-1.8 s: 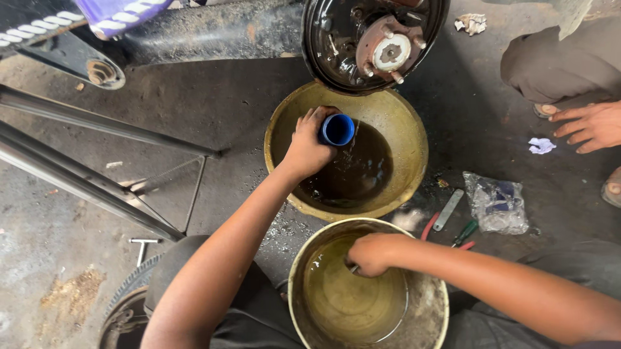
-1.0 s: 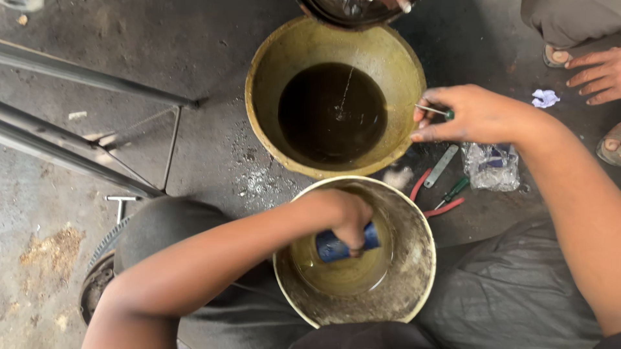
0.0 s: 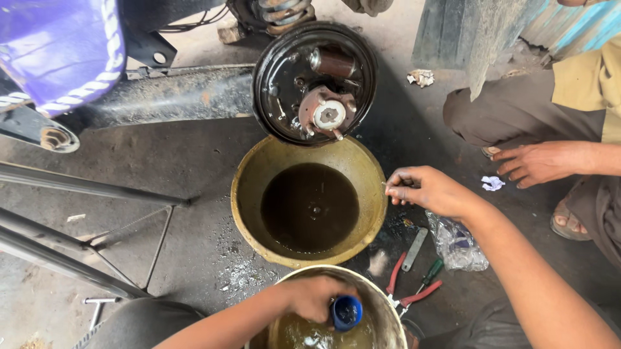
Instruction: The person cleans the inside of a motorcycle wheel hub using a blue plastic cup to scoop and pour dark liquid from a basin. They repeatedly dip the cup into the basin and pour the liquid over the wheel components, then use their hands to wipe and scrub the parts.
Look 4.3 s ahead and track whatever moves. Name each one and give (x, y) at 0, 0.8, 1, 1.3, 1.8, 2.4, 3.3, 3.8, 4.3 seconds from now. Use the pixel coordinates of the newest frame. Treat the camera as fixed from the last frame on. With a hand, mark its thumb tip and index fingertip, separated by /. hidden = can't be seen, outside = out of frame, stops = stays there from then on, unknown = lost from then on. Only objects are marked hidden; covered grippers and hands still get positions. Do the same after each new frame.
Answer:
blue plastic cup: (346, 311) (345, 204) (356, 189) (422, 131) (402, 56) (410, 97) (432, 108) (415, 92) (445, 174)
small green-handled screwdriver: (400, 183) hidden hidden hidden (425, 38) (421, 73) hidden hidden hidden
left hand: (327, 329)/(358, 303) (355, 222)/(343, 184) (337, 204)/(337, 182) (303, 57)/(315, 35) (325, 52)/(353, 26) (306, 82)/(326, 46) (289, 99)/(301, 74) (358, 59)/(365, 48) (352, 53)/(358, 43)
right hand: (392, 193)/(388, 194) (346, 231)/(335, 186) (353, 215)/(352, 185) (413, 151)/(419, 125) (389, 71)/(398, 47) (395, 103)/(404, 88) (412, 117)/(428, 99) (406, 102)/(417, 76) (438, 186)/(446, 159)

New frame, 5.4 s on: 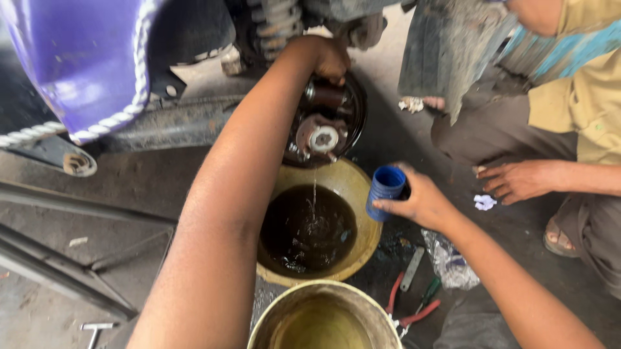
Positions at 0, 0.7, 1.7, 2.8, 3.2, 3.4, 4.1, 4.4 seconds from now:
blue plastic cup: (385, 193) (393, 199) (371, 160) (392, 171) (369, 138) (388, 149) (406, 145) (404, 148)
left hand: (339, 87)/(338, 76) (372, 71)/(342, 74) (348, 107)/(336, 109) (340, 123)/(350, 101) (344, 114)/(354, 106) (344, 110)/(353, 101) (348, 115)/(357, 104) (342, 121)/(352, 100)
right hand: (376, 205)/(385, 176) (383, 212)/(391, 183) (354, 166)/(376, 139) (373, 175)/(396, 139) (351, 147)/(374, 122) (372, 153)/(392, 127) (391, 144)/(410, 127) (390, 147)/(408, 130)

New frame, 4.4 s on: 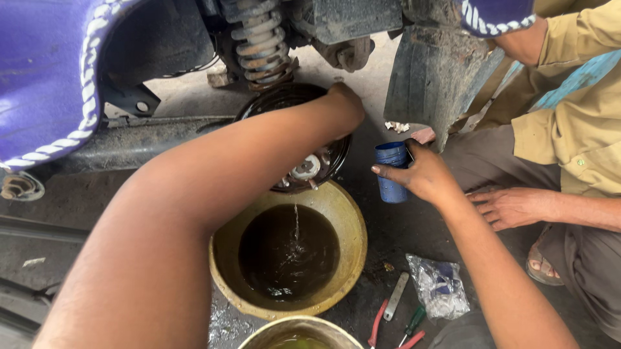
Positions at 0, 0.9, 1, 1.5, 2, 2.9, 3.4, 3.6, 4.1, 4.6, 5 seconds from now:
blue plastic cup: (393, 172) (387, 186) (386, 187) (387, 188) (383, 190) (375, 192) (401, 216) (386, 173) (403, 157) (407, 199) (350, 201)
small green-handled screwdriver: (410, 154) (402, 166) (401, 166) (404, 170) hidden hidden hidden (384, 143) (425, 141) hidden hidden
left hand: (328, 142)/(340, 120) (349, 142)/(349, 117) (351, 145)/(350, 116) (357, 140)/(350, 117) (363, 145)/(355, 122) (363, 141)/(364, 122) (360, 138)/(361, 123) (362, 133)/(365, 126) (372, 181)/(374, 152) (279, 267)/(268, 265) (271, 236)/(278, 207)
right hand: (378, 171)/(396, 153) (372, 188)/(395, 166) (371, 187)/(392, 168) (372, 186)/(392, 171) (368, 189)/(387, 173) (360, 191)/(378, 171) (389, 225)/(392, 202) (366, 180)/(380, 156) (394, 156)/(405, 141) (388, 207)/(399, 172) (335, 209)/(352, 183)

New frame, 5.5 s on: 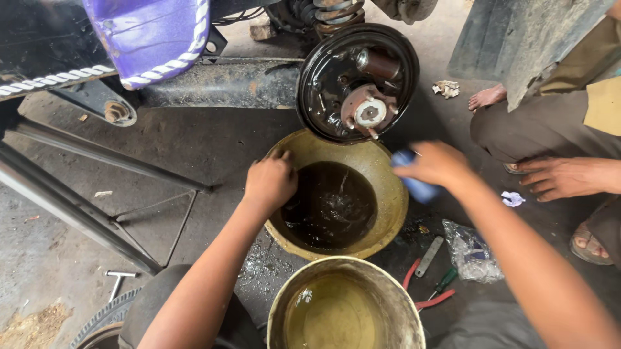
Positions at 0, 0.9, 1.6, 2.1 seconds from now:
blue plastic cup: (414, 175) (353, 308) (336, 323) (336, 276)
left hand: (291, 171)/(289, 157) (324, 256)/(329, 234) (320, 236)/(316, 221) (292, 235)/(318, 214)
right hand: (395, 175)/(411, 147) (354, 329)/(342, 293) (341, 319)/(336, 309) (337, 301)/(331, 259)

